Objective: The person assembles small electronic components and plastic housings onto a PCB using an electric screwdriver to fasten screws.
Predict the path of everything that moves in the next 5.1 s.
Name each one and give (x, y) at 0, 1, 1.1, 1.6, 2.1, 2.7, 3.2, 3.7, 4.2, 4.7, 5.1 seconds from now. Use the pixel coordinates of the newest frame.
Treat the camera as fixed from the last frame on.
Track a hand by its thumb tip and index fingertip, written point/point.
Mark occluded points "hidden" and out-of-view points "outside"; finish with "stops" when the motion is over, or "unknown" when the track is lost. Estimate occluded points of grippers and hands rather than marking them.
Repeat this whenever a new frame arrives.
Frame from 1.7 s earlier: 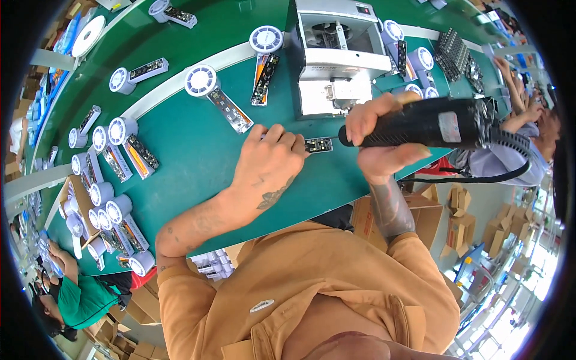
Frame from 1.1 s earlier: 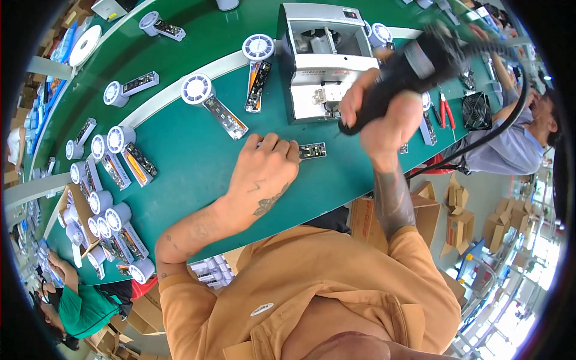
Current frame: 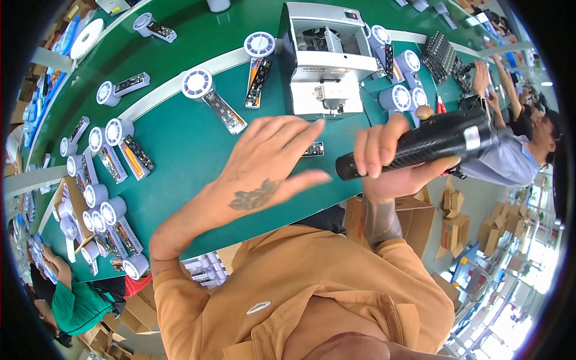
black electric screwdriver: (419, 144) (429, 217) (422, 172) (414, 52) (382, 75) (357, 93) (411, 54) (388, 94) (387, 99) (367, 126) (421, 157)
lavender handheld fan with exposed circuit board: (301, 150) (301, 150) (301, 150) (298, 149) (301, 147) (301, 149) (308, 147) (305, 148) (304, 149) (299, 149) (172, 68)
left hand: (310, 161)/(311, 135) (336, 201)/(336, 170) (316, 197)/(327, 148) (270, 172)/(272, 136) (279, 171)/(280, 133) (280, 170)/(278, 139) (282, 170)/(282, 131) (282, 170)/(282, 134) (282, 171)/(282, 130) (280, 166)/(279, 135) (169, 99)/(162, 66)
right hand: (458, 175)/(421, 106) (437, 248)/(380, 198) (461, 213)/(435, 141) (435, 84)/(382, 24) (412, 108)/(342, 45) (372, 148)/(313, 82) (425, 80)/(382, 27) (419, 132)/(350, 61) (429, 132)/(361, 62) (376, 175)/(319, 100) (456, 170)/(434, 122)

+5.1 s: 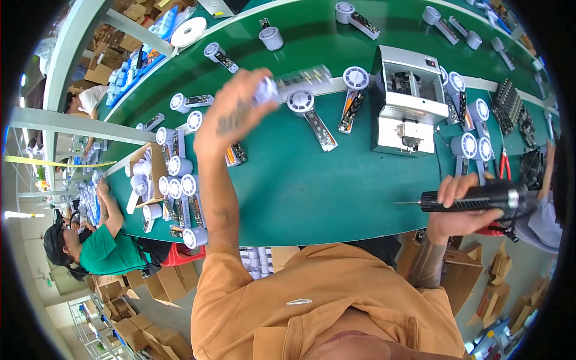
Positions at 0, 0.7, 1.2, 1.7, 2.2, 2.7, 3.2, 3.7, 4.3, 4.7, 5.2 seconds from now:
black electric screwdriver: (472, 200) (447, 199) (477, 97) (474, 144) (460, 140) (499, 142) (471, 142) (464, 107) (460, 139) (462, 169) (460, 104)
lavender handheld fan with exposed circuit board: (290, 85) (277, 71) stops
lavender handheld fan with exposed circuit board: (220, 57) (195, 71) (326, 160) (370, 177) (369, 176) (369, 175) (368, 174) (368, 174) (368, 174) (368, 174) (375, 177)
left hand: (275, 107)/(273, 79) (195, 71)/(204, 52) (297, 169)/(299, 142) (368, 189)/(372, 167) (368, 187)/(371, 172) (363, 187)/(369, 169) (362, 186)/(369, 168) (363, 187)/(370, 168) (362, 187)/(369, 169) (363, 187)/(370, 169) (358, 191)/(363, 157)
right hand: (500, 216)/(487, 167) (470, 214)/(446, 179) (482, 125)/(453, 71) (485, 165)/(455, 113) (467, 161)/(440, 117) (511, 181)/(460, 107) (482, 163)/(449, 114) (486, 130)/(447, 81) (474, 160)/(442, 113) (467, 199)/(438, 141) (469, 122)/(440, 80)

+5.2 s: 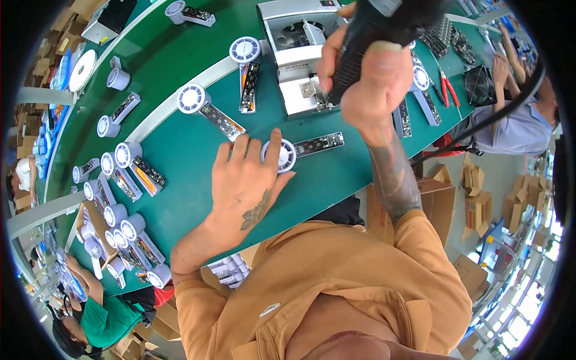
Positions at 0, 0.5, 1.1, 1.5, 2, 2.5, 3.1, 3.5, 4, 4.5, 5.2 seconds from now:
black electric screwdriver: (373, 36) (357, 70) (419, 87) (374, 35) (362, 88) (385, 135) (401, 141) (420, 143) (398, 28) (396, 65) (397, 71)
lavender handheld fan with exposed circuit board: (301, 149) (298, 153) (300, 153) (300, 154) (296, 155) (291, 168) (126, 100) stops
lavender handheld fan with exposed circuit board: (118, 76) (118, 76) (118, 76) (118, 76) (118, 76) (118, 76) (100, 96) (100, 71) (303, 164) (296, 148) (296, 143)
left hand: (287, 173)/(277, 135) (285, 176)/(275, 136) (284, 176)/(275, 137) (285, 179)/(275, 138) (285, 179)/(277, 138) (277, 168)/(268, 140) (113, 78)/(103, 81) (99, 92)/(92, 83) (264, 191)/(273, 153) (291, 177)/(298, 149) (292, 178)/(299, 148)
right hand: (394, 54)/(339, 15) (384, 100)/(314, 47) (442, 130)/(360, 37) (390, 64)/(345, 22) (390, 118)/(324, 64) (405, 178)/(336, 103) (431, 137)/(402, 108) (451, 138)/(419, 109) (435, 66)/(362, 6) (420, 89)/(361, 42) (421, 92)/(365, 46)

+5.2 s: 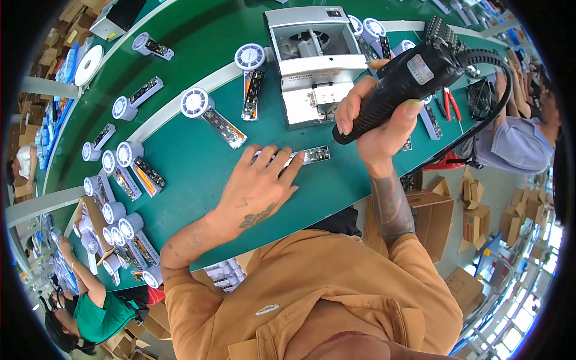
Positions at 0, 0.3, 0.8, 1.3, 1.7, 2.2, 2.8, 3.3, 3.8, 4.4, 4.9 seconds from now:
black electric screwdriver: (400, 87) (398, 96) (412, 96) (438, 145) (437, 80) (400, 87) (392, 102) (379, 46) (392, 100) (438, 107) (379, 84)
left hand: (290, 187)/(298, 157) (289, 188)/(297, 158) (289, 189)/(298, 158) (290, 188)/(299, 157) (287, 180)/(296, 157) (287, 181)/(296, 156) (287, 179)/(295, 154) (289, 180)/(297, 155) (284, 178)/(296, 156) (297, 178)/(309, 154) (285, 186)/(272, 148)
right hand: (424, 111)/(370, 59) (419, 130)/(364, 68) (446, 122)/(380, 58) (464, 203)/(451, 87) (469, 141)/(399, 27) (425, 113)/(365, 55) (409, 138)/(354, 76) (415, 69)/(352, 28) (423, 133)/(365, 73) (471, 151)/(387, 86) (413, 115)/(338, 51)

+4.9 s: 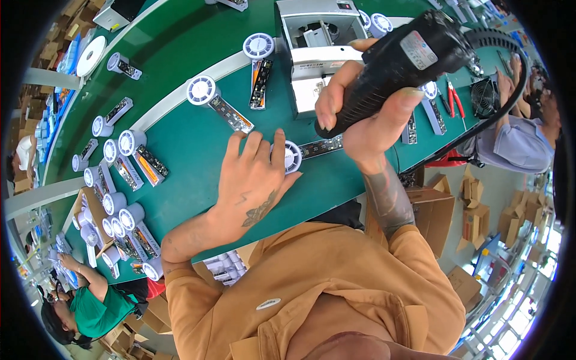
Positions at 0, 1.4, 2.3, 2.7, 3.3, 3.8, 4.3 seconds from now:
black electric screwdriver: (392, 72) (364, 83) (410, 79) (380, 94) (418, 152) (417, 157) (419, 168)
lavender handheld fan with exposed circuit board: (308, 152) (306, 152) (312, 150) (314, 150) (304, 161) (123, 80) (128, 84)
lavender handheld fan with exposed circuit board: (124, 66) (124, 66) (124, 66) (124, 66) (124, 66) (124, 66) (96, 81)
right hand: (426, 101)/(351, 42) (391, 119)/(320, 69) (438, 109)/(373, 41) (413, 129)/(345, 64) (435, 193)/(377, 130) (442, 174)/(419, 118) (437, 190)/(414, 136)

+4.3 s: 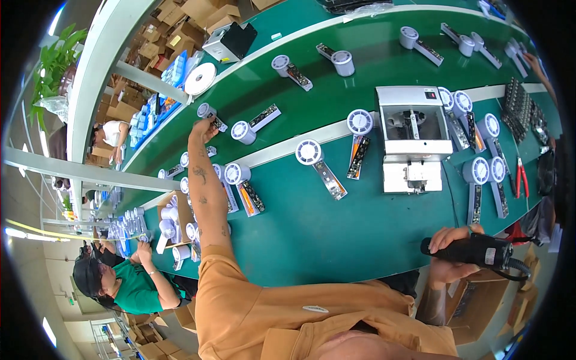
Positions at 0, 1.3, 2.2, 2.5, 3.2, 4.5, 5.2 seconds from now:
black electric screwdriver: (468, 250) (505, 232) (448, 177) (446, 197) (471, 191) (453, 183) (417, 189)
lavender handheld fan with exposed circuit board: (212, 116) (362, 236) (372, 221) (372, 219) (380, 218) (381, 224) (380, 226)
left hand: (211, 117)/(212, 120) (357, 237)/(369, 229) (370, 228)/(375, 212) (370, 227)/(375, 211) (377, 226)/(383, 210) (362, 238)/(367, 204) (360, 238)/(367, 208)
right hand: (476, 272)/(472, 219) (523, 279)/(517, 170) (455, 204)/(429, 150) (454, 238)/(422, 172) (482, 222)/(453, 157) (468, 217)/(427, 144) (424, 233)/(387, 171)

